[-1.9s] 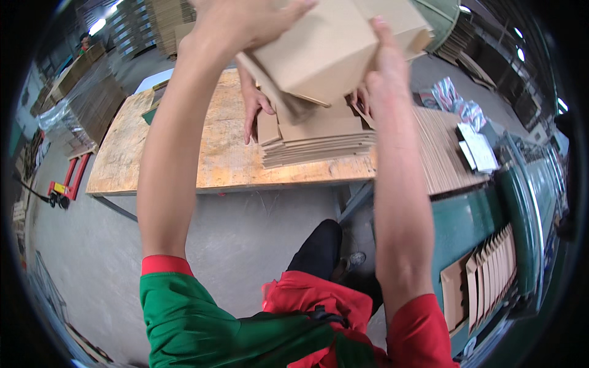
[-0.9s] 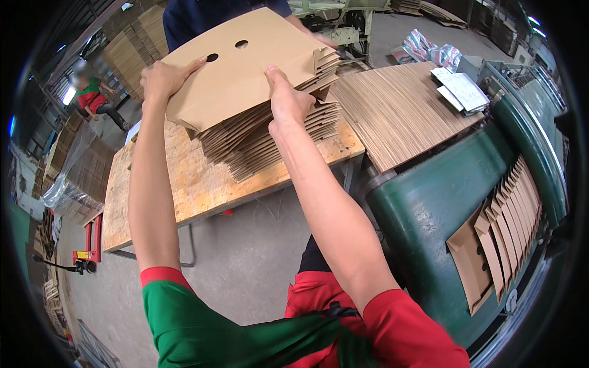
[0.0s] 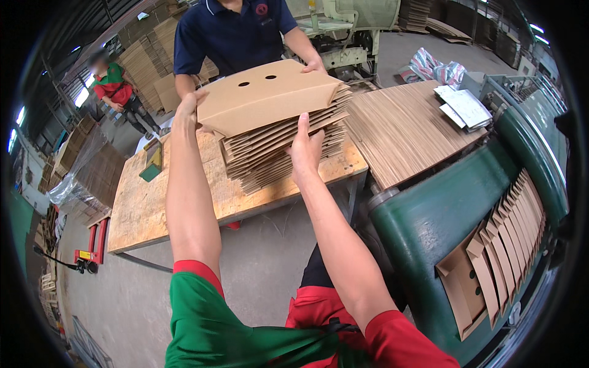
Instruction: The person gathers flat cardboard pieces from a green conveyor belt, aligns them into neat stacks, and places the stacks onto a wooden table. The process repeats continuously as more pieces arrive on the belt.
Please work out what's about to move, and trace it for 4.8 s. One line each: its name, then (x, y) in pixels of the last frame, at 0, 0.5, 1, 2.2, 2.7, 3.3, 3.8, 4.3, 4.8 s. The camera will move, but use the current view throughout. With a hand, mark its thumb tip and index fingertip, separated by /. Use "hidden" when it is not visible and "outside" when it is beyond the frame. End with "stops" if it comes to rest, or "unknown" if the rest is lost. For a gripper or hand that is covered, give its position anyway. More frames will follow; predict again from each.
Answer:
stack of folded cardboard pieces: (271, 112) (286, 119) stops
open cardboard tray with two holes: (265, 94) (253, 81) (440, 77) (398, 118) stops
flat cardboard piece with two holes: hidden hidden hidden hidden (271, 85) (384, 103) stops
stack of folded cardboard pieces: hidden hidden hidden hidden (486, 278) (475, 292) (494, 268) (496, 268) (492, 262)
left hand: (203, 89)/(213, 92) (189, 86)/(215, 90) (271, 140)/(258, 104) (478, 284)/(489, 271) (473, 281)/(485, 269) (468, 276)/(484, 268) (481, 254)/(499, 244) (490, 259)/(495, 255) (491, 262)/(491, 260)
right hand: (301, 112)/(321, 123) (272, 95)/(267, 77) (454, 95)/(452, 94) unknown

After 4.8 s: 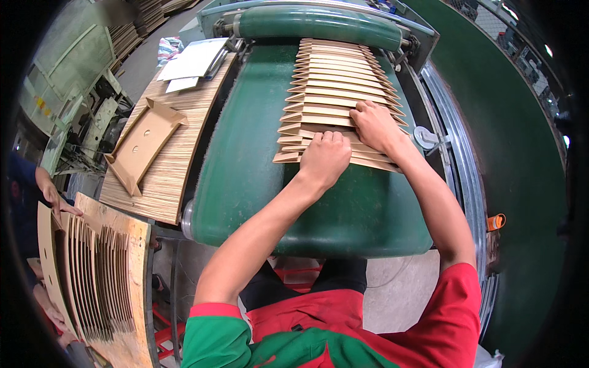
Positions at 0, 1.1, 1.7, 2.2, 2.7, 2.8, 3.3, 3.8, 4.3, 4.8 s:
stack of folded cardboard pieces: (341, 145) (346, 135) (352, 130) (352, 180) (349, 184) (349, 188) (341, 196) (344, 195) (147, 226) (83, 291)
left hand: (338, 150)/(336, 147) (335, 149)/(343, 130) (344, 140)/(350, 119) (339, 196)/(351, 172) (341, 180)/(356, 118) (343, 191)/(352, 137) (356, 184)/(368, 150) (371, 167)/(374, 138) (183, 216)/(172, 203) (113, 287)/(94, 272)
right hand: (359, 128)/(355, 117) (360, 109)/(355, 102) (358, 110)/(356, 102) (363, 137)/(360, 125) (358, 153)/(374, 141) (362, 148)/(370, 143) (379, 194)/(360, 153) (389, 195)/(371, 161) (231, 203)/(174, 178) (111, 277)/(100, 270)

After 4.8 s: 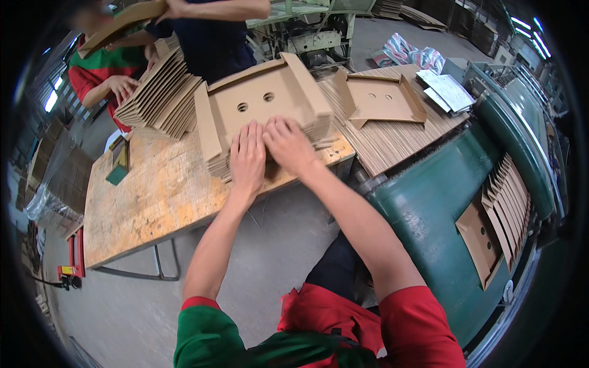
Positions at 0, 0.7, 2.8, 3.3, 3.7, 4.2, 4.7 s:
stack of folded cardboard pieces: (488, 230) (491, 244) (505, 242) (505, 245) (502, 252) (497, 252) (485, 258)
left hand: (255, 145)/(259, 118) (225, 153)/(238, 120) (468, 250)/(495, 222) (467, 250)/(490, 233) (467, 250)/(486, 241) (461, 246)/(479, 240) (452, 257)/(472, 251)
right hand: (270, 139)/(268, 124) (460, 275)/(486, 253) (479, 262)/(496, 243) (473, 266)/(493, 254) (476, 277)/(494, 254) (472, 272)/(490, 249) (482, 253)/(496, 231)

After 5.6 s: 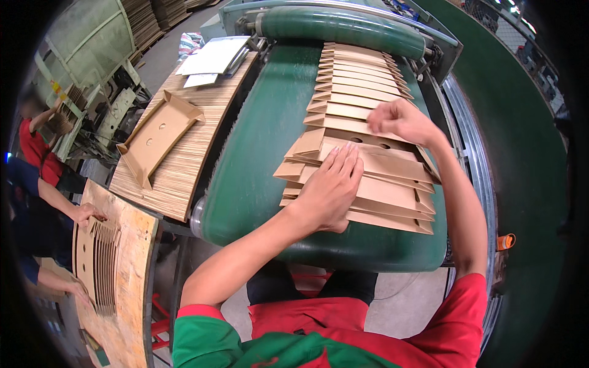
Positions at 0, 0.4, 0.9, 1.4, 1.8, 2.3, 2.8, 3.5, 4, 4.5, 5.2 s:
stack of folded cardboard pieces: (357, 184) (357, 188) (363, 180) (365, 189) (365, 190) (376, 150) (366, 209) (360, 199) (341, 204) (367, 172) (337, 187)
left hand: (338, 208)/(355, 158) (338, 219)/(354, 176) (348, 207)/(368, 152) (346, 227)/(364, 170) (347, 229)/(366, 172) (360, 156)/(366, 121) (349, 239)/(365, 197) (375, 215)/(373, 156) (259, 252)/(232, 234) (297, 234)/(294, 181) (276, 258)/(284, 228)
right hand: (377, 136)/(373, 125) (375, 148)/(371, 127) (389, 160)/(383, 142) (373, 140)/(371, 114) (383, 132)/(380, 128) (382, 113)/(380, 112) (372, 182)/(381, 173) (394, 217)/(385, 127) (393, 207)/(396, 163) (400, 234)/(414, 195) (371, 253)/(372, 217)

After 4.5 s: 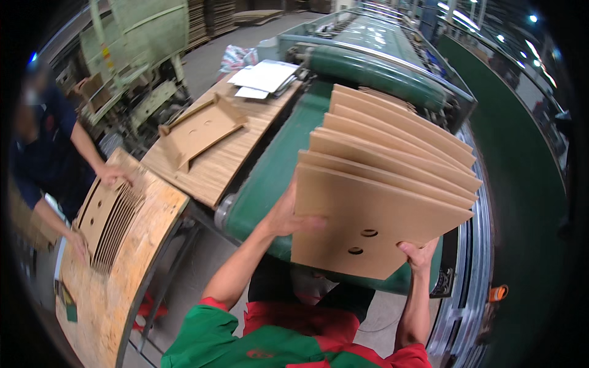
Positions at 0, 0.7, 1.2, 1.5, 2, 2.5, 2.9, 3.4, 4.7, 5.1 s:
stack of folded cardboard pieces: (382, 189) (356, 206) (350, 187) (338, 198) (60, 246) (64, 197) (74, 196) (91, 200) (100, 202) (100, 202)
stack of folded cardboard pieces: hidden hidden hidden hidden (343, 192) (343, 192) (343, 192) (343, 192) (379, 197) (383, 194)
left hand: (320, 229)/(325, 188) (289, 256)/(300, 234) (287, 249)/(292, 223) (288, 248)/(286, 212) (60, 183)/(56, 179) (65, 182)/(59, 170) (71, 185)/(66, 175) (81, 194)/(76, 184) (358, 204)/(365, 188) (365, 196)/(370, 186)
right hand: (401, 242)/(415, 215) (371, 269)/(377, 239) (366, 253)/(372, 224) (360, 257)/(364, 226) (125, 211)/(129, 180) (69, 203)/(83, 205) (71, 208)/(89, 216) (113, 251)/(120, 251) (382, 215)/(386, 192) (391, 202)/(393, 197)

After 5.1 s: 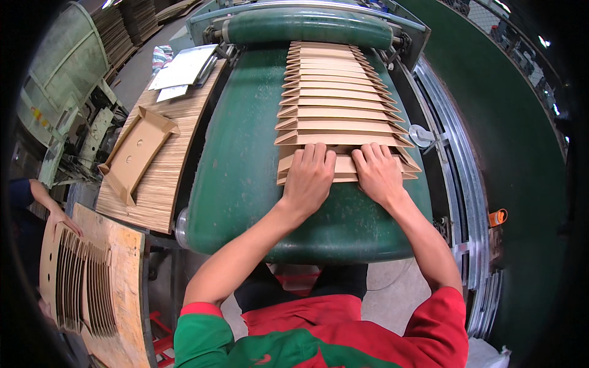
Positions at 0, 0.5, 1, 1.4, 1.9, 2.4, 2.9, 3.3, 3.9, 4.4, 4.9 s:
stack of folded cardboard pieces: (342, 164) (345, 160) (339, 162) (337, 159) (342, 163) (342, 161) (344, 130) (345, 136) (337, 172) (322, 182) (301, 213)
left hand: (323, 169)/(326, 155) (322, 169)/(335, 130) (333, 166)/(332, 155) (327, 166)/(334, 140) (322, 179)/(335, 140) (325, 183)/(336, 141) (330, 145)/(334, 118) (326, 152)/(330, 132) (315, 197)/(321, 147) (318, 199)/(325, 133) (324, 198)/(328, 167)
right hand: (357, 166)/(358, 159) (363, 177)/(359, 144) (356, 142)/(353, 115) (354, 138)/(353, 133) (353, 123)/(348, 111) (349, 116)/(342, 102) (346, 98)/(345, 92) (351, 106)/(350, 97) (342, 132)/(353, 110) (335, 146)/(336, 136) (358, 200)/(332, 144)

